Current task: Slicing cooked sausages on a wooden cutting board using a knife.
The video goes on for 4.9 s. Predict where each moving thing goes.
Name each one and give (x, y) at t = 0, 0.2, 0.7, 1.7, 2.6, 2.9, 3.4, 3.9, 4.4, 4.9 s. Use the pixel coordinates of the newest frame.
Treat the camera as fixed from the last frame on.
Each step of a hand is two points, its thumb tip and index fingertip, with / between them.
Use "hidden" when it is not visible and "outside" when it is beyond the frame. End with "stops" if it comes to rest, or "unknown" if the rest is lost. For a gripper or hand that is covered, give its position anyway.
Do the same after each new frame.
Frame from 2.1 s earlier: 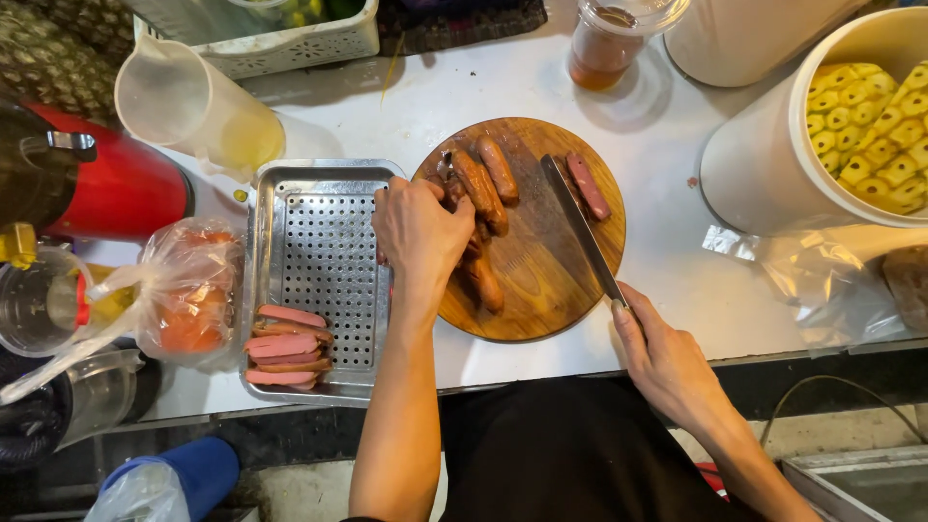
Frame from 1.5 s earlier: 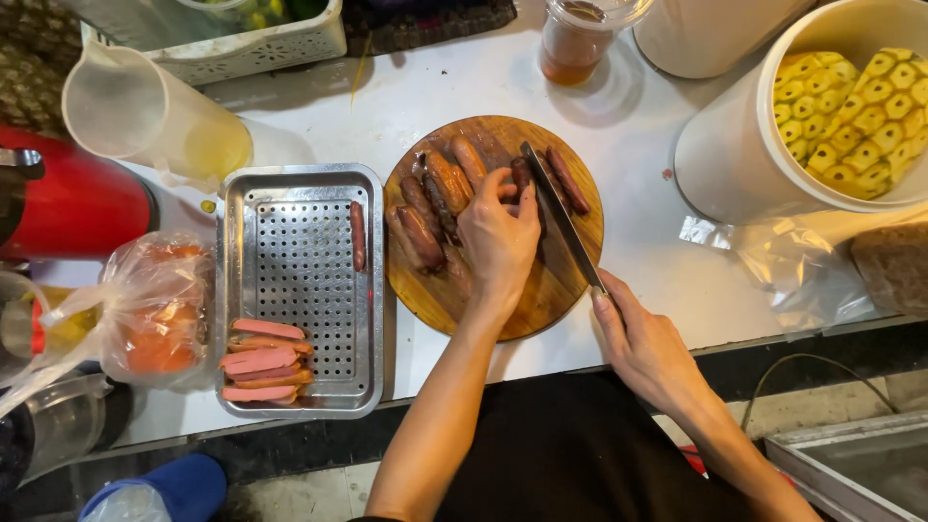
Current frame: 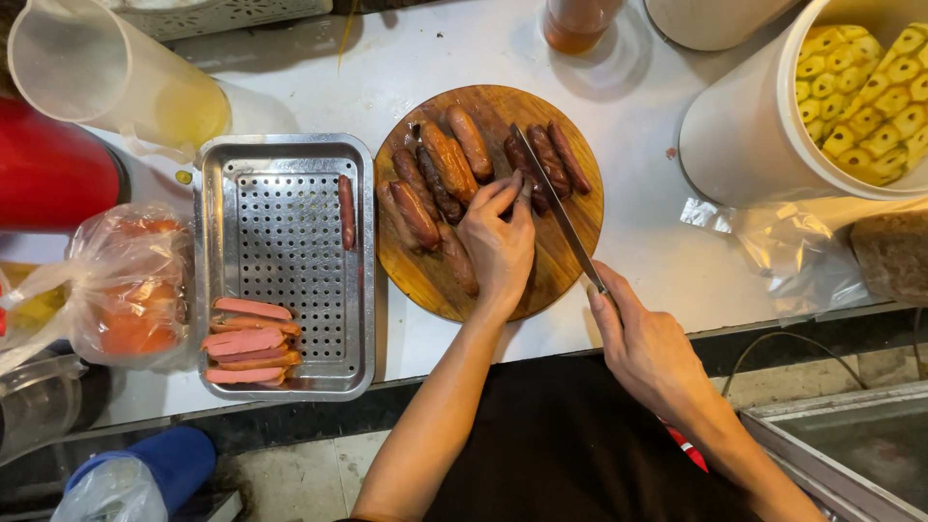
kitchen knife: (560, 213) (560, 215) (552, 200) (573, 227) (559, 223) (556, 226) (551, 222) (551, 217) (554, 201) (544, 201)
dark red sausage: (522, 165) (524, 169) (524, 168) (521, 168) (540, 170) stops
reddish-brown sausage: (413, 213) (413, 213) (413, 213) (413, 213) (413, 213) (413, 213) (411, 206) (523, 213) (530, 199) (527, 199)
left hand: (527, 188)/(520, 173) (525, 193)/(522, 176) (522, 199)/(522, 176) (519, 192)/(512, 175) (470, 257)/(451, 265) (481, 262)/(464, 270) (424, 221)/(393, 207) (533, 235)/(504, 209) (524, 212)/(513, 193) (527, 213)/(518, 192)

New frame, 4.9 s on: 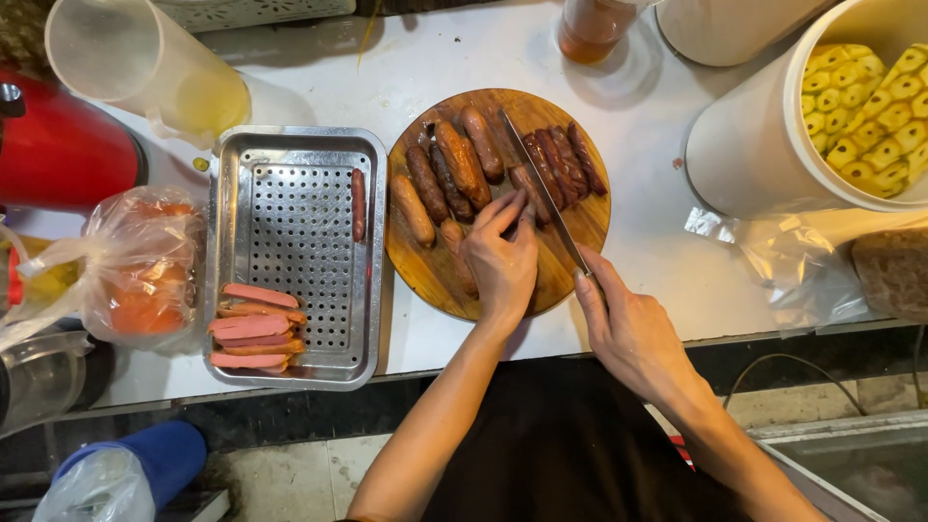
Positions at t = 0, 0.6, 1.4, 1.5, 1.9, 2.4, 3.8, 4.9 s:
kitchen knife: (545, 196) (546, 203) (551, 207) (544, 199) (549, 215) (565, 208) (573, 266) (567, 281)
reddish-brown sausage: (529, 194) (528, 194) (528, 188) (527, 189) (526, 194) (535, 194) (525, 234) (529, 238)
left hand: (529, 208)/(521, 188) (526, 209)/(527, 186) (525, 209)/(529, 189) (528, 209)/(529, 190) (520, 206)/(515, 188) (539, 217)/(539, 195) (536, 271)/(522, 243) (530, 267)/(526, 233)
right hand: (581, 280)/(574, 251) (583, 288)/(577, 261) (584, 285)/(579, 262) (576, 274)/(572, 254) (581, 290)/(573, 265) (596, 291)/(587, 261) (610, 351)/(599, 314) (605, 363)/(591, 327)

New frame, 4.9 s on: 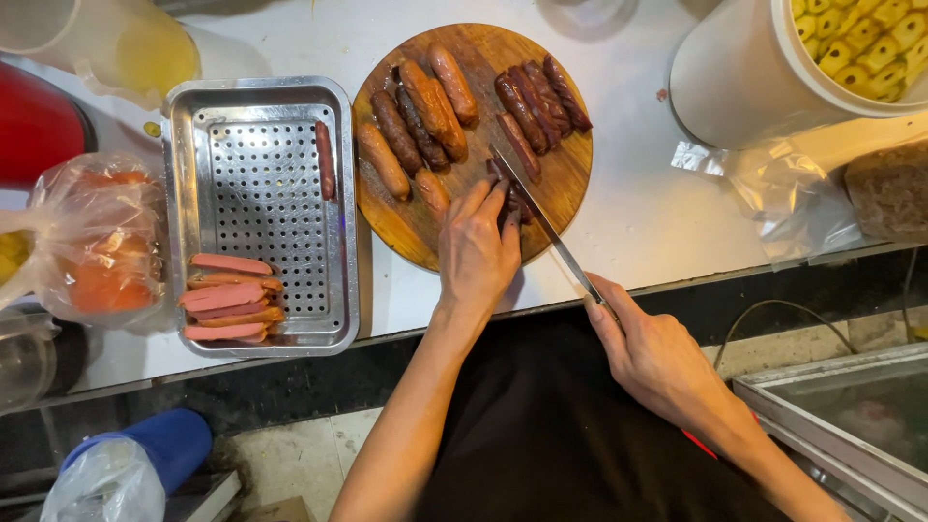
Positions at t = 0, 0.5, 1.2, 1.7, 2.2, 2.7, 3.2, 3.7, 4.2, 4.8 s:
kitchen knife: (550, 229) (534, 213) (536, 220) (545, 232) (531, 209) (549, 187) (586, 169) (554, 203) (547, 196) (541, 198)
reddish-brown sausage: (509, 190) (509, 192) (507, 192) (510, 191) (512, 198) (509, 185) (526, 199) (522, 190) (517, 181) (515, 180)
left hand: (512, 220)/(506, 185) (515, 222)/(506, 188) (514, 226)/(505, 194) (514, 229)/(505, 194) (516, 228)/(506, 194) (528, 217)/(515, 182) (524, 149)/(516, 177) (510, 187)/(500, 187) (526, 216)/(519, 180) (520, 221)/(515, 183)
right hand: (592, 308)/(578, 275) (577, 289)/(567, 260) (583, 303)/(572, 270) (588, 311)/(576, 277) (577, 290)/(567, 261) (592, 269)/(582, 243) (616, 261)/(604, 237) (595, 282)/(578, 255) (584, 279)/(579, 249) (582, 281)/(573, 250)

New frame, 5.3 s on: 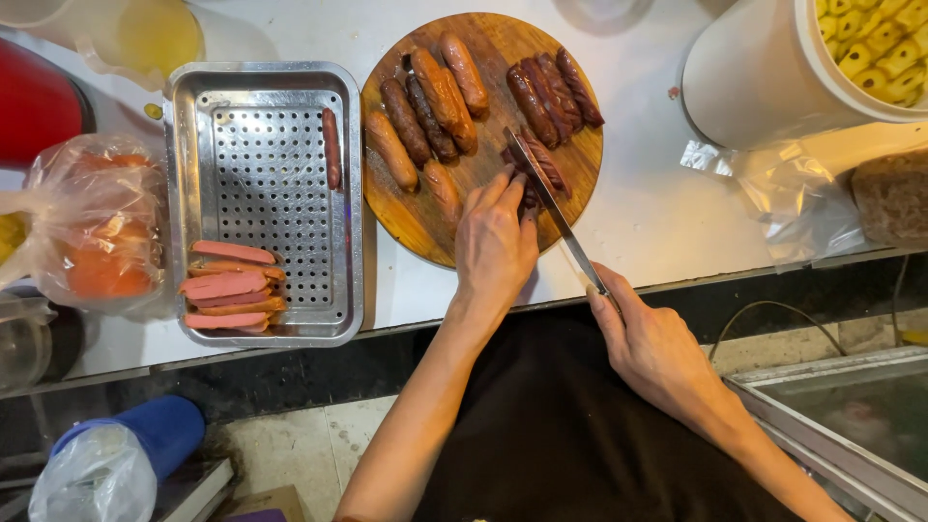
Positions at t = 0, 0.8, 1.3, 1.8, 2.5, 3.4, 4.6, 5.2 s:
kitchen knife: (558, 216) (551, 195) (541, 207) (539, 196) (573, 175) (553, 183) (545, 186) (539, 189)
dark red sausage: (532, 104) (532, 104) (532, 104) (532, 104) (532, 104) hidden (516, 168) (515, 172)
left hand: (526, 219)/(521, 179) (528, 218)/(518, 179) (523, 219)/(516, 180) (528, 221)/(518, 181) (529, 152)/(517, 128) (506, 79)/(482, 101) (531, 216)/(522, 167) (519, 212)/(514, 171)
right hand: (595, 301)/(585, 267) (587, 283)/(579, 253) (581, 293)/(573, 261) (578, 283)/(569, 253) (603, 265)/(593, 237) (595, 238)/(592, 220) (582, 275)/(576, 242) (580, 275)/(570, 242)

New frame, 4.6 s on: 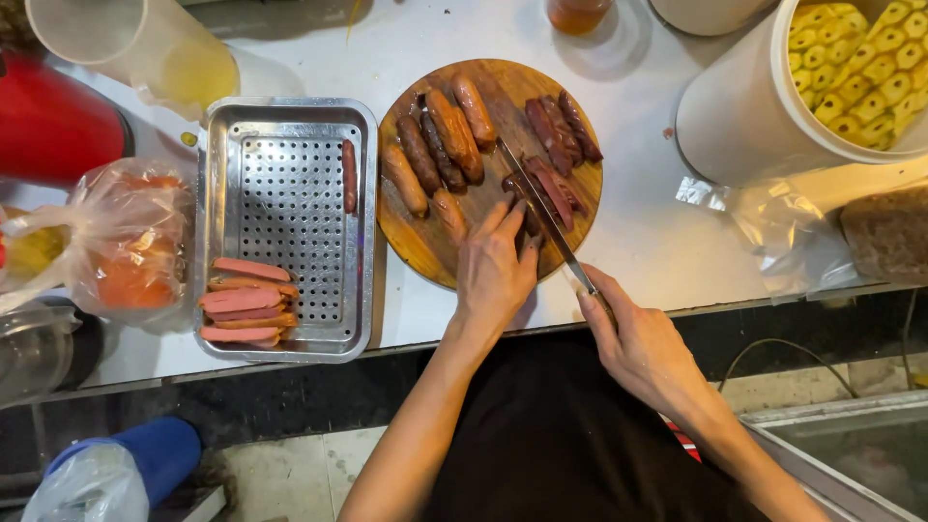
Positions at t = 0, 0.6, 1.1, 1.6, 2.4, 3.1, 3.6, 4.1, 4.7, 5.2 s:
kitchen knife: (548, 219) (543, 221) (551, 231) (553, 225) (546, 238) (538, 223) (561, 209) (552, 248) (563, 222) (544, 211)
dark sausage half: (548, 136) (548, 136) (548, 136) (548, 136) (548, 136) (548, 136) (548, 136) (532, 134) (508, 131) (520, 201)
left hand: (536, 247)/(528, 202) (524, 243)/(520, 205) (530, 250)/(521, 208) (528, 246)/(517, 210) (525, 249)/(519, 214) (534, 246)/(516, 211) (515, 158)/(517, 144) (546, 139)/(537, 129) (528, 161)/(523, 174) (526, 224)/(511, 206)
right hand: (583, 301)/(577, 271) (581, 302)/(572, 271) (588, 313)/(580, 280) (587, 306)/(581, 275) (586, 320)/(578, 289) (578, 297)/(567, 268) (591, 290)/(583, 263) (590, 313)/(582, 283) (594, 296)/(580, 265) (578, 288)/(570, 261)

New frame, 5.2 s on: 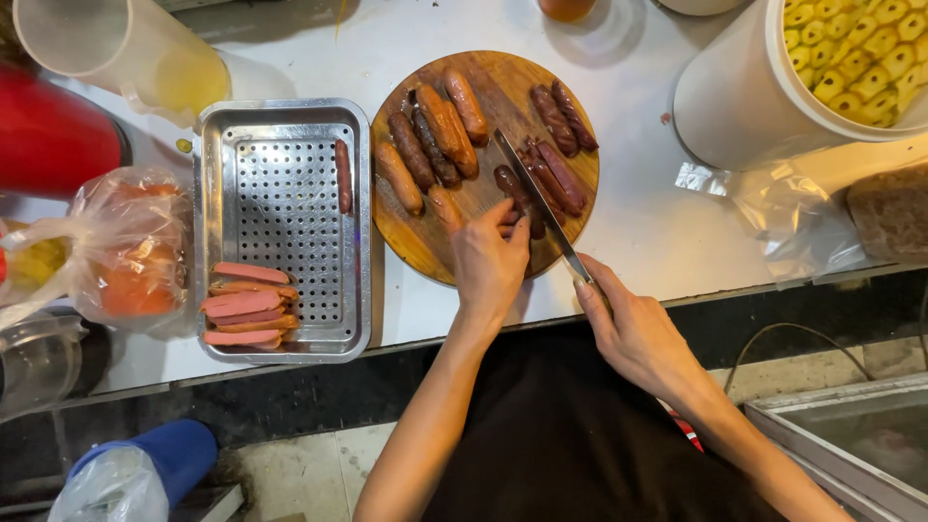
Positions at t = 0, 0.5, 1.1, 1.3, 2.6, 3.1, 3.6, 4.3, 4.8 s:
kitchen knife: (544, 210) (539, 211) (548, 229) (543, 220) (545, 234) (533, 210) (547, 198) (556, 240) (561, 248)
slim dark red sausage: (574, 115) (574, 115) (574, 115) (574, 115) (574, 115) (574, 115) (574, 115) (588, 132) (557, 101)
left hand: (525, 223)/(511, 205) (527, 236)/(520, 192) (524, 238)/(515, 196) (527, 243)/(519, 200) (525, 245)/(516, 205) (526, 244)/(517, 207) (533, 238)/(517, 201) (563, 116)/(574, 115) (565, 135)/(554, 117)
right hand: (579, 287)/(571, 260) (576, 292)/(570, 263) (586, 310)/(576, 278) (580, 299)/(571, 271) (581, 315)/(571, 282) (569, 290)/(562, 264) (585, 282)/(576, 251) (584, 304)/(579, 267) (594, 306)/(579, 276)

